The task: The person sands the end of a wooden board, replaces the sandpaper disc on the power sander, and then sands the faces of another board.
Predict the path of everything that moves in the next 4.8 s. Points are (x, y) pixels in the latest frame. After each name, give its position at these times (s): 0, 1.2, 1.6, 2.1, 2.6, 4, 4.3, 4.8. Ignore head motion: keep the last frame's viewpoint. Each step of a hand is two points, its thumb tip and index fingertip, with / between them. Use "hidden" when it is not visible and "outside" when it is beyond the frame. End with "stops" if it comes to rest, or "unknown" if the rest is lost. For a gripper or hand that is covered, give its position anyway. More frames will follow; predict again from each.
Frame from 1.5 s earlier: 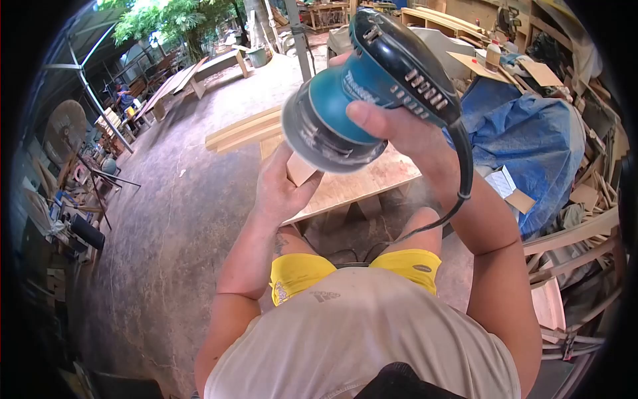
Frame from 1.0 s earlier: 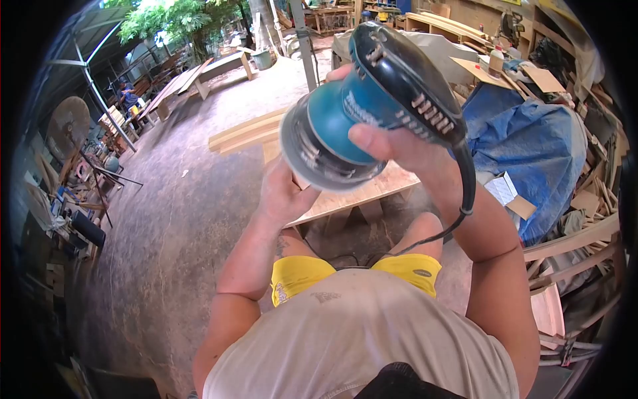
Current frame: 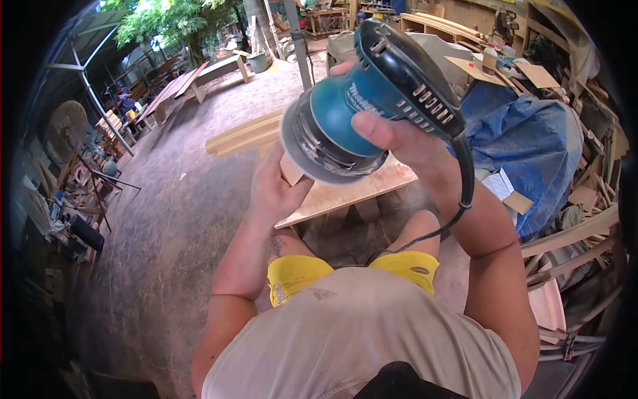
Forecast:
teal and black orbital sander: (367, 105) (386, 88) (342, 136) (340, 127) (365, 141) (360, 156) stops
long curved wooden board: (292, 170) (306, 155) (306, 154) (292, 137) (196, 158) (144, 193) (164, 160) (243, 155)
left hand: (314, 174)/(304, 136) (315, 168)/(305, 127) (316, 171)/(315, 126) (306, 152)/(292, 113) (186, 104)/(168, 92) (130, 188)/(139, 189) (162, 166)/(164, 175) (218, 180)/(205, 187)
right hand: (352, 122)/(343, 69) (370, 96)/(378, 70) (333, 142)/(323, 107) (336, 136)/(335, 102) (356, 140)/(362, 129) (353, 159)/(360, 151) (350, 158)/(357, 146) (356, 161)/(359, 147)

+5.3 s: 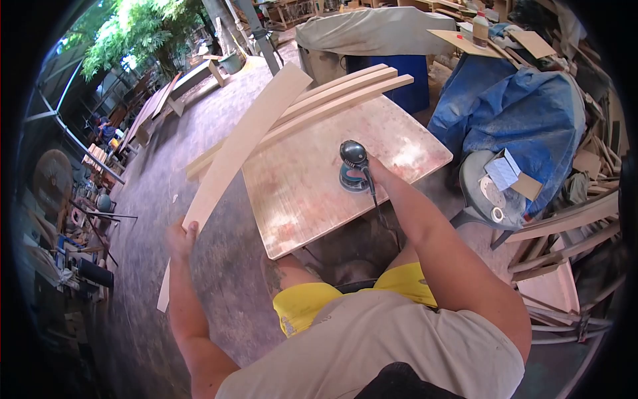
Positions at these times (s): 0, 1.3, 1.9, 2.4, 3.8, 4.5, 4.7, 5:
teal and black orbital sander: (354, 167) (347, 178) (339, 174) (336, 165) (333, 174) (344, 185) (347, 186) (338, 193)
long curved wooden board: (221, 172) (234, 179) (294, 142) (309, 144) (283, 159) (286, 146) stops
left hand: (197, 222)/(190, 224) (245, 168)/(236, 174) (319, 129)/(304, 134) (340, 128)/(327, 133) (238, 191)/(225, 182) (322, 193)/(313, 173) (324, 190)/(319, 185) (309, 203)/(317, 199)
right hand: (349, 175)/(348, 156) (331, 165)/(336, 150) (333, 164)/(334, 154) (333, 165)/(333, 157) (330, 167)/(330, 157) (333, 172)/(333, 153) (339, 176)/(336, 154) (345, 183)/(351, 165)

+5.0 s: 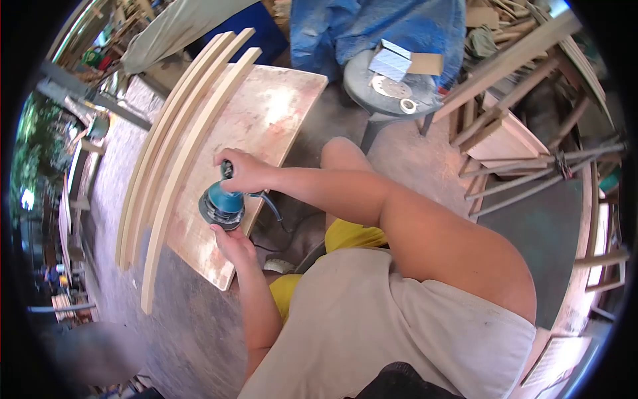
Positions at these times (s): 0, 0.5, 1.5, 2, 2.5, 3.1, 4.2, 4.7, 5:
teal and black orbital sander: (224, 199) (220, 229) (200, 179) (228, 177) (228, 176) (227, 175) (192, 208) (202, 251) (210, 256)
white-backed sandpaper disc: hidden hidden (211, 206) (418, 91) (423, 96) stops
tan perforated sandpaper disc: (391, 88) (391, 88) (391, 88) (391, 88) (391, 88) (380, 87) hidden (200, 246) (212, 253)
left hand: (210, 225)/(217, 212) (205, 257)/(206, 243) (196, 220)/(192, 216) (217, 168)/(204, 159) (229, 180)/(207, 155) (228, 185)/(208, 154) (179, 215)/(186, 191) (193, 259)/(193, 229) (201, 259)/(199, 233)
right hand: (224, 185)/(220, 162) (222, 222)/(212, 197) (211, 197)/(200, 181) (431, 90)/(431, 88) (388, 100)/(394, 96) (388, 91)/(390, 87) (328, 55)/(329, 52) (237, 238)/(225, 241) (218, 237)/(209, 220)

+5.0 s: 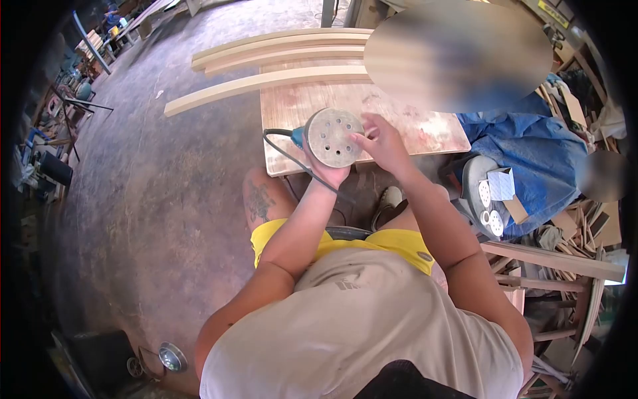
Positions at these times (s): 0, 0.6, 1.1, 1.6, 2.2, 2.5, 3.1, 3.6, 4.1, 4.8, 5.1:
teal and black orbital sander: (313, 138) (309, 139) (306, 138) (304, 139) (306, 140) (306, 140) (306, 140) (306, 139) (305, 139) (309, 135) (326, 114)
tan perforated sandpaper disc: (335, 138) (329, 139) (318, 135) (316, 134) (316, 134) (316, 134) (316, 134) (315, 133) (316, 133) (326, 132) hidden
left hand: (305, 130)/(329, 116) (303, 133)/(324, 120) (304, 135)/(323, 126) (300, 137)/(324, 125) (300, 137)/(322, 125) (301, 137)/(322, 125) (303, 136)/(320, 125) (302, 136)/(319, 124) (302, 137)/(319, 124) (299, 131)/(328, 114) (322, 104)/(319, 99)
right hand: (357, 135)/(363, 120) (356, 139)/(362, 136) (341, 138)/(347, 136) stops

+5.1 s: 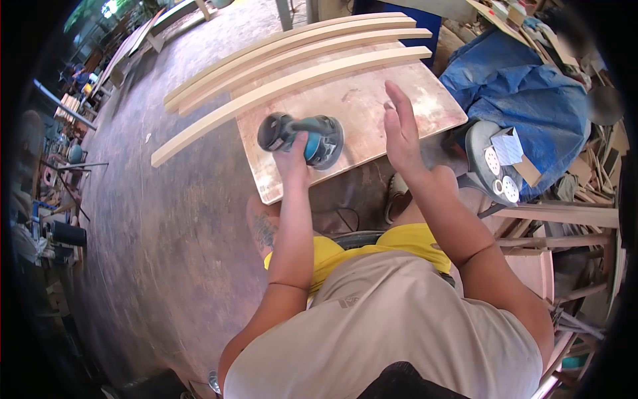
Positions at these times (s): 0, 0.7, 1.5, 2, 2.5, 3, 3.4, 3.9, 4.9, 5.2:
teal and black orbital sander: (301, 139) (421, 108) (477, 97) (437, 93) (437, 95) (436, 92) (435, 92) (428, 92) (434, 91) (448, 84)
long curved wooden board: (281, 86) (307, 78) (323, 130) (315, 140) (317, 138) (318, 136) (319, 138) (318, 137) (341, 130) (340, 131)
left hand: (293, 131)/(291, 123) (354, 91)/(343, 70) (317, 140)/(306, 122) (323, 145)/(309, 130) (326, 144)/(310, 128) (331, 143)/(314, 130) (333, 141)/(317, 126) (333, 142)/(319, 125) (369, 130)/(352, 116) (367, 130)/(353, 113)
right hand: (373, 115)/(382, 84) (429, 102)/(434, 86) (481, 87)/(484, 72) (432, 79)/(436, 64) (432, 77)/(436, 64) (430, 76)/(433, 62) (430, 74)/(435, 62) (422, 75)/(424, 65) (428, 74)/(432, 63) (442, 67)/(446, 55)

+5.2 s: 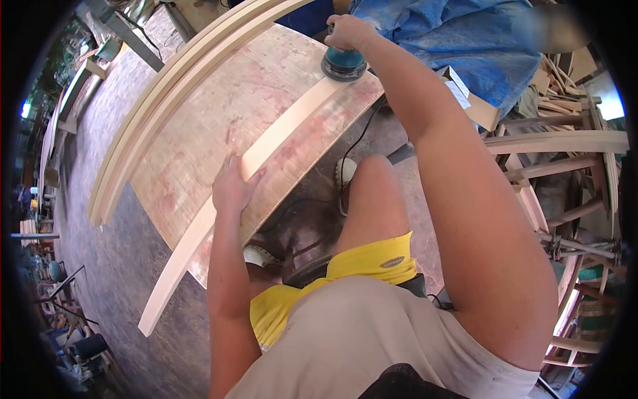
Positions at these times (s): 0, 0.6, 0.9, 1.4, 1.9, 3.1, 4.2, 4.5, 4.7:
teal and black orbital sander: (344, 57) (373, 43) (368, 41) (361, 47) (322, 77) (253, 143) (364, 46) (372, 42) (373, 41)
long curved wooden board: (247, 163) (250, 159) (247, 161) (242, 164) (226, 180) (223, 185) (246, 158) stops
left hand: (261, 171)/(239, 157) (259, 169)/(237, 153) (258, 169)/(236, 154) (258, 167)/(237, 157) (259, 168)/(236, 156) (258, 167)/(231, 141) (259, 165)/(236, 151) stops
right hand: (328, 39)/(329, 20) (364, 24)/(363, 9) (359, 22)/(358, 7) (351, 28)/(350, 13) (308, 61)/(302, 40) (234, 132)/(228, 110) (352, 28)/(353, 12) (364, 24)/(365, 9) (363, 22)/(364, 8)

